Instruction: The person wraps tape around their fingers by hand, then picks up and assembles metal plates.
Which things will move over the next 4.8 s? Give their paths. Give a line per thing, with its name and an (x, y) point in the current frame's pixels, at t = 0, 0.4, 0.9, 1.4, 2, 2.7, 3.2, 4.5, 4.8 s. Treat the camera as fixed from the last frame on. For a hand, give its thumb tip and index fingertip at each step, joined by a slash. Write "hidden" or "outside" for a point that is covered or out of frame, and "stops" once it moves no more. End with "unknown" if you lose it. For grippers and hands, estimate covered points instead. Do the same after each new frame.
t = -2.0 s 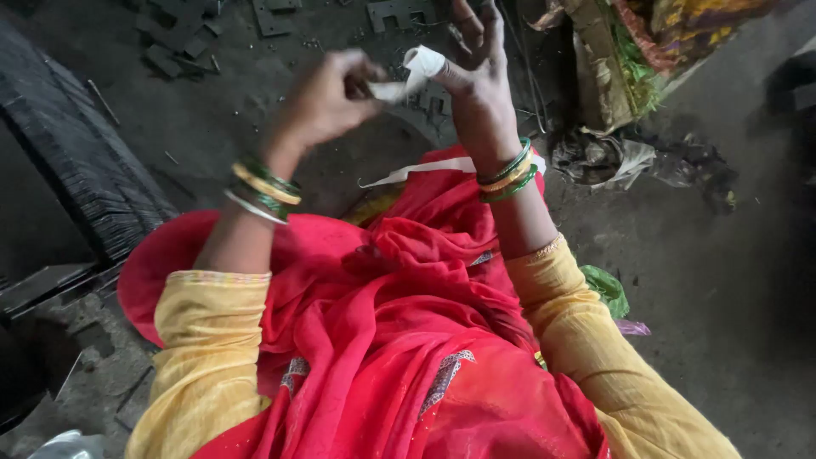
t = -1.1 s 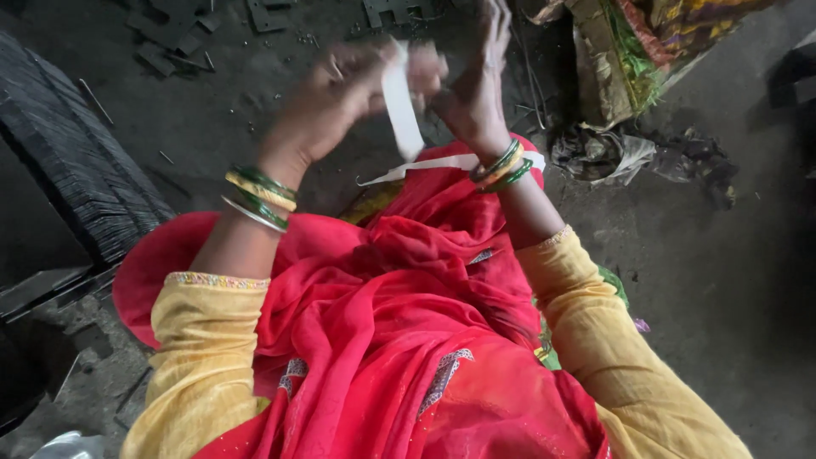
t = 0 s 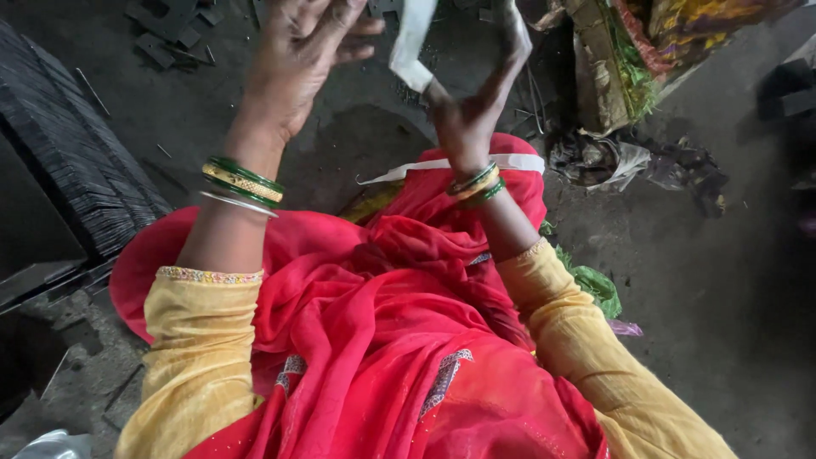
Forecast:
white tape strip: (408, 54) (415, 47) (429, 73) (427, 87) (403, 94) (419, 43) (420, 71) (442, 57) (424, 64)
left hand: (350, 8)/outside (412, 76)/(414, 64) (401, 58)/(421, 26) (416, 97)/(438, 60) (394, 57)/(404, 54) (408, 68)/(398, 24) (412, 70)/(410, 72) (411, 71)/(418, 56) (409, 73)/(403, 75)
right hand: (419, 63)/(509, 12) (422, 70)/(456, 18) (437, 80)/(435, 26) (442, 96)/(424, 23) (399, 77)/(488, 32) (436, 41)/(435, 15) (436, 55)/(520, 15) (435, 85)/(419, 43) (412, 90)/(436, 39)

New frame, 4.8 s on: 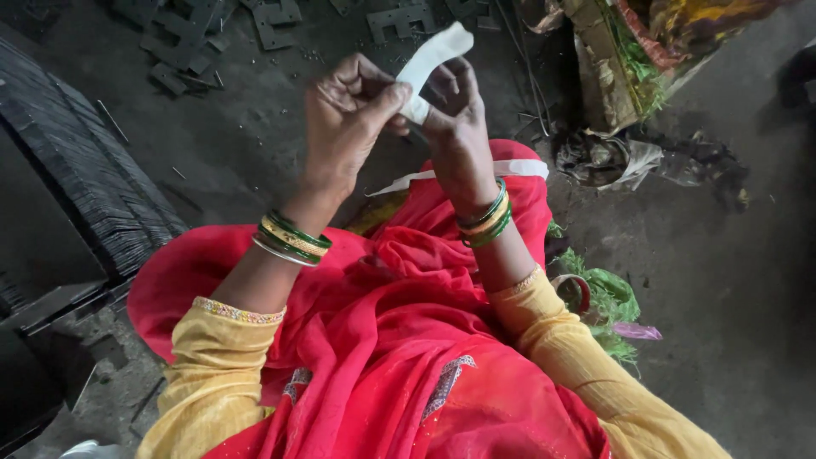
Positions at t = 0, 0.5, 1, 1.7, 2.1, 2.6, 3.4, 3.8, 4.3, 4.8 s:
white tape strip: (418, 77) (417, 121) (421, 108) (427, 90) (420, 102) (433, 118) (558, 153) (612, 168) (497, 148) (520, 165)
long split white tape strip: (431, 175) (431, 175) (431, 175) (431, 175) (431, 175) (431, 175) (431, 175) (431, 175) (431, 175) (479, 185)
left hand: (404, 86)/(398, 88) (401, 103)/(427, 100) (403, 120)/(427, 88) (414, 142)/(421, 52) (419, 121)/(419, 108) (436, 108)/(428, 103) (425, 153)/(431, 150) (393, 163)/(384, 177) (405, 158)/(415, 181) (420, 206)/(430, 193)
right hand: (409, 101)/(430, 51) (427, 117)/(412, 62) (423, 109)/(416, 60) (425, 85)/(459, 27) (426, 103)/(425, 56) (421, 115)/(458, 60) (493, 124)/(485, 129) (612, 161)/(617, 150) (496, 142)/(492, 144) (514, 162)/(523, 144)

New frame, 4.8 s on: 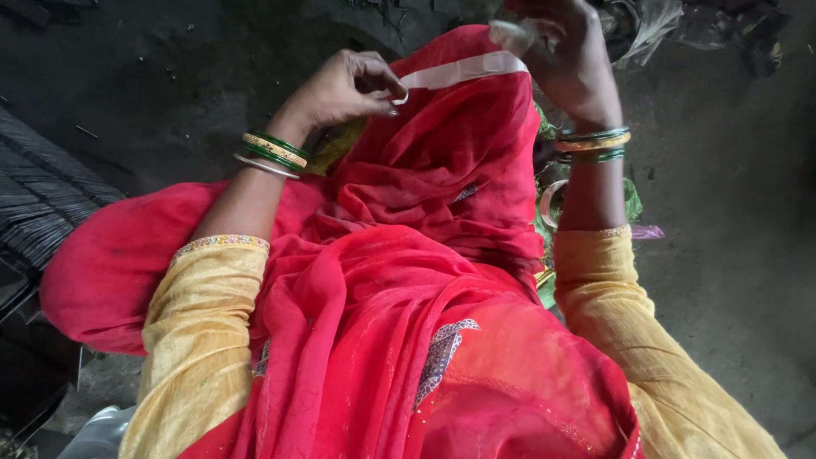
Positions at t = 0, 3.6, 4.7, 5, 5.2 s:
white tape strip: (510, 36) hidden hidden (497, 66) (504, 72)
long split white tape strip: (446, 74) (550, 28) (630, 57) (608, 55) (618, 60)
left hand: (395, 113)/(404, 95) (393, 95)/(415, 84) (384, 84)/(397, 81) stops
right hand: (502, 34)/(511, 4) outside (493, 73)/(477, 68) (499, 70)/(489, 58) (500, 76)/(493, 61)

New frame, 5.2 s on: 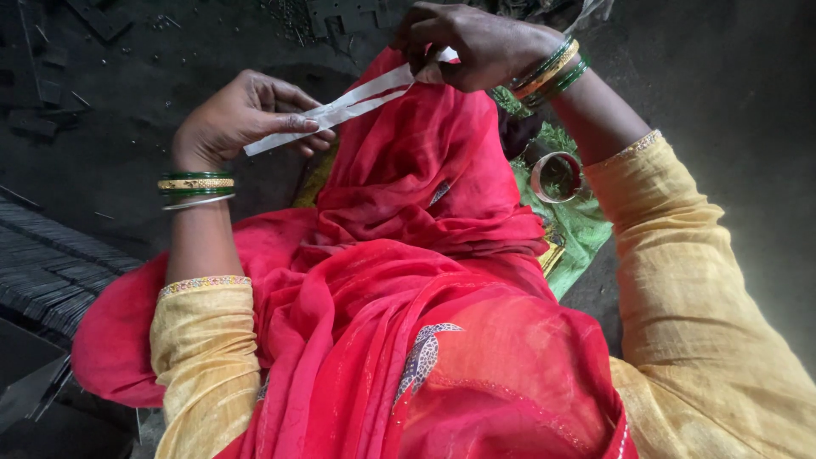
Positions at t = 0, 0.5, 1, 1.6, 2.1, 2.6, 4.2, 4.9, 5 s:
white tape strip: (428, 73) (428, 82) (428, 75) (427, 62) (398, 54) (377, 60) (307, 48) (15, 4) outside
long split white tape strip: (357, 101) (359, 98) (355, 96) (353, 85) (352, 77) (341, 53) hidden (12, 30) (83, 77)
left hand: (310, 122)/(326, 114) (310, 121)/(326, 112) (311, 114)/(323, 105) (302, 93)/(308, 92) (298, 80)/(302, 84) (277, 46)/(278, 36) unknown
right hand: (427, 78)/(413, 66) (430, 89)/(411, 82) (426, 78)/(416, 66) (426, 66)/(413, 55) (407, 53)/outside (368, 70)/(358, 50) (299, 50)/outside (23, 14)/outside outside

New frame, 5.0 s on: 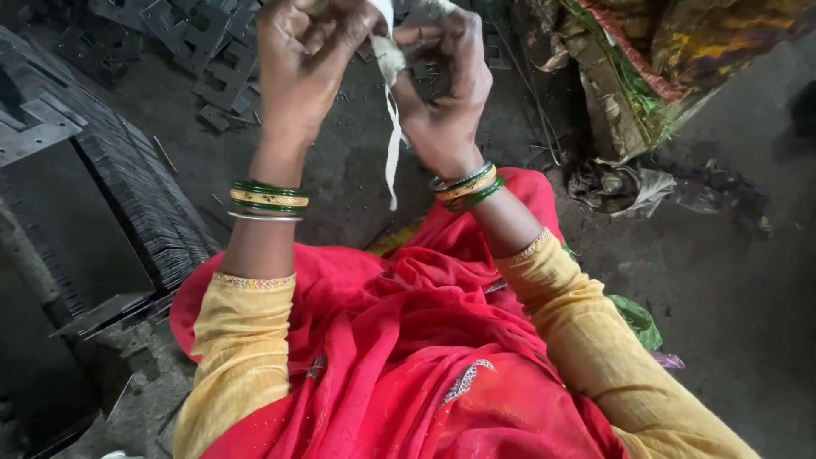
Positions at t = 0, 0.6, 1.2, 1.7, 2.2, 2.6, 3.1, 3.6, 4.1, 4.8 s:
white tape strip: (389, 57) (442, 64) (450, 62) (449, 56) (442, 70) (451, 84) (457, 108) (510, 67) (547, 58) (553, 54)
long split white tape strip: (390, 102) (386, 82) (402, 91) (413, 98) (411, 97) (407, 96) (408, 96) (455, 91) (477, 101) (475, 101)
left hand: (375, 17)/(370, 14) (373, 21)/(371, 14) (399, 46)/(405, 27) (419, 63)/(415, 41) (410, 50)/(409, 40) (406, 48)/(405, 34) (414, 67)/(417, 57) (453, 123)/(465, 103) (465, 143)/(479, 124) (475, 133)/(478, 133)
right hand: (387, 57)/(425, 17) (436, 52)/(432, 26) (448, 57)/(471, 53) (443, 50)/(448, 46) (448, 62)/(463, 23) (443, 69)/(480, 2) (441, 96)/(490, 8) (514, 66)/(538, 15) (551, 65)/(563, 46) (565, 68)/(574, 42)

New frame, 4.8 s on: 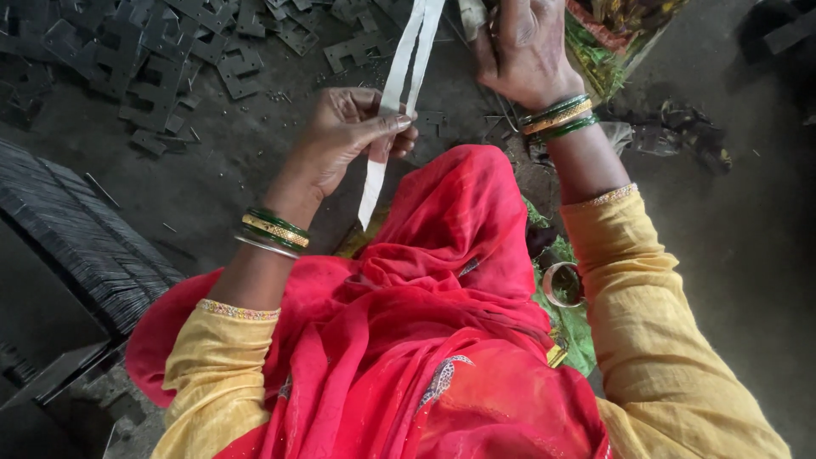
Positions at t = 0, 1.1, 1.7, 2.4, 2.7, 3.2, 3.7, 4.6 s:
white tape strip: (472, 17) (400, 173) (450, 209) (517, 166) (554, 95) (609, 50) (615, 44) (429, 169)
long split white tape strip: (400, 83) (374, 62) (369, 125) (448, 177) (425, 138) (432, 114) (440, 119) (362, 153)
left hand: (405, 119)/(408, 118) outside (326, 82)/(337, 77) (427, 198)/(440, 115) (442, 175)/(441, 146) (440, 154)/(450, 135) (432, 156)/(443, 158) (390, 123)/(400, 132)
right hand: (488, 29)/outside (401, 169)/(438, 77) (454, 206)/(447, 76) (505, 170)/(491, 65) (556, 83)/(459, 58) (598, 41)/outside (629, 41)/(543, 6) (437, 167)/(456, 78)

